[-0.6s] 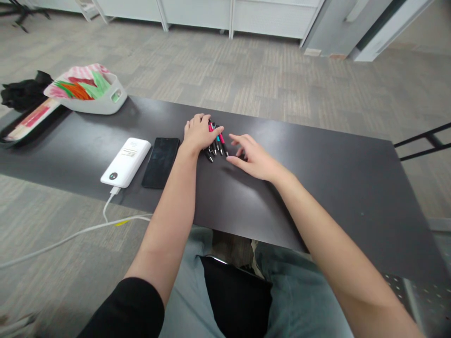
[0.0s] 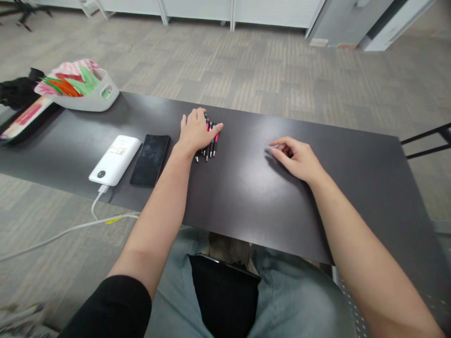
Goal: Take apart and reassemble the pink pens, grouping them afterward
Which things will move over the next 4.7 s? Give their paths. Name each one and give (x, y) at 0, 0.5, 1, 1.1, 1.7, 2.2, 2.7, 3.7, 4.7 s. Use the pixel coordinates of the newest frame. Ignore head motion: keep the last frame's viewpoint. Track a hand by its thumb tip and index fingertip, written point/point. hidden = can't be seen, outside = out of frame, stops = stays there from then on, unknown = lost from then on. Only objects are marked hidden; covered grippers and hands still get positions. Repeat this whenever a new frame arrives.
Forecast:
bunch of colored pens: (209, 143) (206, 140) (200, 134) stops
pink pen barrel: hidden hidden hidden hidden hidden hidden (249, 147) (273, 175) (267, 177)
black pen grip section: hidden hidden hidden hidden hidden hidden (268, 161) (292, 177) (289, 180)
left hand: (218, 127)/(205, 113) (203, 118)/(190, 113) (203, 111)/(188, 107) (216, 117)/(206, 113) (209, 125)/(208, 126) (205, 120)/(204, 121) (239, 128)/(229, 133) (274, 176)/(269, 184) (281, 183)/(267, 182)
right hand: (265, 153)/(267, 150) (268, 148)/(269, 146) (269, 145)/(270, 144) (268, 144)/(270, 143) (271, 144)/(273, 143) (269, 145)/(272, 143) (275, 163)/(271, 163) (309, 173)/(302, 188) (302, 180)/(301, 192)

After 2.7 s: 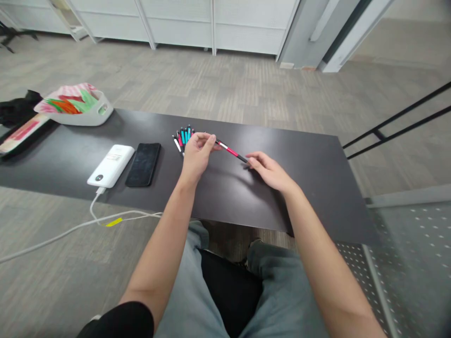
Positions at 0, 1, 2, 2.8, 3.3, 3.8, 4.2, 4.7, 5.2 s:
pink pen barrel: (227, 148) (247, 169) (241, 170) (242, 170) (241, 169) (235, 166) (226, 158) (212, 160) (215, 162)
silver pen tip cone: hidden hidden hidden (263, 171) (262, 171) (261, 171) (258, 171) (230, 172) (228, 169)
black pen grip section: (242, 159) (260, 169) (258, 171) (253, 170) (252, 170) (246, 165) (238, 153) (224, 152) (229, 157)
left hand: (217, 134)/(210, 138) (248, 169)/(246, 177) (252, 173)/(243, 175) (244, 169)/(242, 172) (241, 166)/(238, 173) (239, 167)/(236, 170) (235, 157)/(227, 162) (222, 156)/(216, 162) (220, 163)/(219, 165)
right hand: (246, 158)/(246, 161) (268, 163)/(271, 178) (263, 168)/(270, 181) (254, 172)/(261, 178) (253, 173)/(257, 176) (254, 172)/(256, 175) (248, 173)/(253, 170) (231, 173)/(230, 173) (224, 170)/(232, 160)

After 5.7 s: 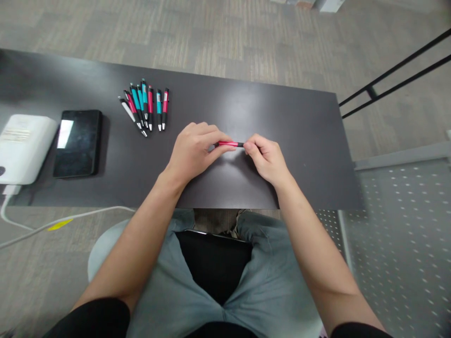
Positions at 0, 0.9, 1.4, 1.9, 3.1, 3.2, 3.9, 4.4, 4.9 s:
pink pen barrel: (225, 144) (214, 151) (212, 149) (213, 149) (218, 137) (212, 137) (195, 131) (205, 136) (190, 133)
black pen grip section: (241, 145) (229, 150) (225, 148) (228, 147) (239, 134) (237, 133) (250, 125) (242, 133) (249, 125)
white ink refill: hidden hidden hidden hidden hidden hidden (230, 127) (228, 137) (222, 129)
left hand: (239, 147)/(228, 147) (216, 150)/(216, 157) (215, 148)/(213, 154) (218, 150)/(214, 154) (229, 139)/(221, 142) (225, 137)/(217, 144) (208, 128)/(203, 133) (221, 141)/(214, 145) (202, 137)/(198, 142)
right hand: (239, 144)/(246, 155) (223, 156)/(226, 150) (226, 148)/(231, 153) (224, 152)/(225, 142) (240, 135)/(241, 134) (241, 134)/(242, 133) (256, 123)/(255, 121) (246, 129)/(248, 130) (255, 123)/(255, 123)

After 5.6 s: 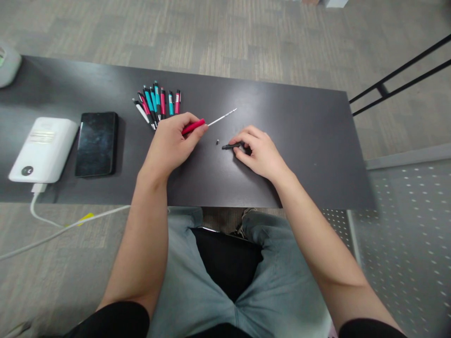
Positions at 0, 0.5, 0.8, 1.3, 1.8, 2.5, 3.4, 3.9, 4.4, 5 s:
pink pen barrel: (193, 127) (191, 128) (190, 127) (208, 133) (205, 128) (191, 126) (192, 131) (188, 126) (185, 125) (199, 127)
black pen grip section: (230, 146) (227, 148) (228, 147) (222, 144) stops
white ink refill: (222, 117) (219, 118) (218, 118) (235, 132) (236, 121) (219, 117) (217, 124) (213, 118) (208, 118) (226, 119)
small metal spring: (232, 111) (228, 112) (226, 112) (249, 129) (265, 128) (233, 147) (229, 145) stops
left hand: (203, 128)/(200, 133) (199, 129)/(197, 135) (199, 130)/(196, 135) (219, 137)/(215, 141) (216, 131)/(213, 136) (202, 127)/(198, 133) (200, 133)/(196, 139) (197, 128)/(193, 134) (192, 128)/(190, 135) (208, 129)/(206, 136)
right hand: (236, 149)/(228, 147) (233, 142)/(224, 146) (227, 141)/(223, 147) (246, 126)/(248, 128) (261, 123)/(264, 126) (234, 145)/(236, 146) (231, 151)/(229, 141) (224, 153)/(226, 137) (216, 154)/(217, 137) (222, 137)/(227, 128)

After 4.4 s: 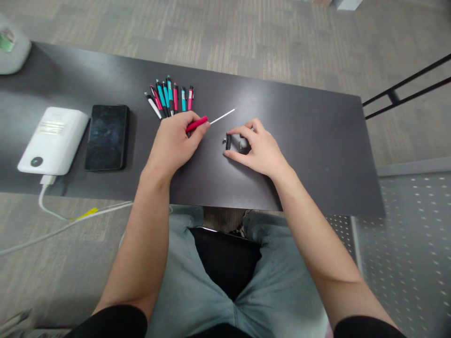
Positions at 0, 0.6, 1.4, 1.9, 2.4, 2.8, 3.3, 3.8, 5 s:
pink pen barrel: (197, 123) (213, 126) (226, 110) (220, 110) (210, 110) (213, 114) (258, 123) (279, 142) (268, 141)
white ink refill: (222, 116) (242, 119) (261, 127) (252, 133) (252, 140) (247, 146) stops
left hand: (205, 126)/(201, 133) (221, 128)/(218, 135) (244, 100)/(222, 109) (244, 101)/(220, 109) (222, 102)/(215, 110) (219, 111)/(217, 114) (257, 129)/(256, 124) (272, 153)/(275, 148) (236, 135)/(237, 135)
right hand: (226, 154)/(227, 136) (236, 137)/(238, 128) (263, 135)/(245, 132) (252, 146)/(240, 144) (255, 146)/(243, 138) (243, 153)/(240, 143) (257, 142)/(255, 136) (289, 126)/(286, 124) (249, 144)/(250, 141)

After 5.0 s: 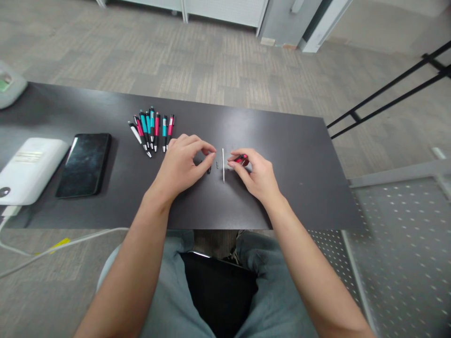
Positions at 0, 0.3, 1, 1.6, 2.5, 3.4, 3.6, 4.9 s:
pink pen barrel: (240, 161) (250, 155) (242, 166) (242, 166) (242, 166) (242, 165) (241, 165) (268, 159)
left hand: (212, 155)/(215, 155) (210, 153)/(210, 153) (204, 149)/(201, 151) (198, 171)/(199, 161) (202, 161)/(201, 162) (200, 165)/(202, 158) (198, 164)/(202, 158) (228, 167)/(230, 169)
right hand: (224, 163)/(226, 161) (238, 153)/(249, 138) (250, 154)/(249, 149) (260, 165)/(261, 164) (259, 164)/(260, 164) (240, 163)/(240, 157) (239, 164)/(238, 156) (266, 148)/(258, 147)

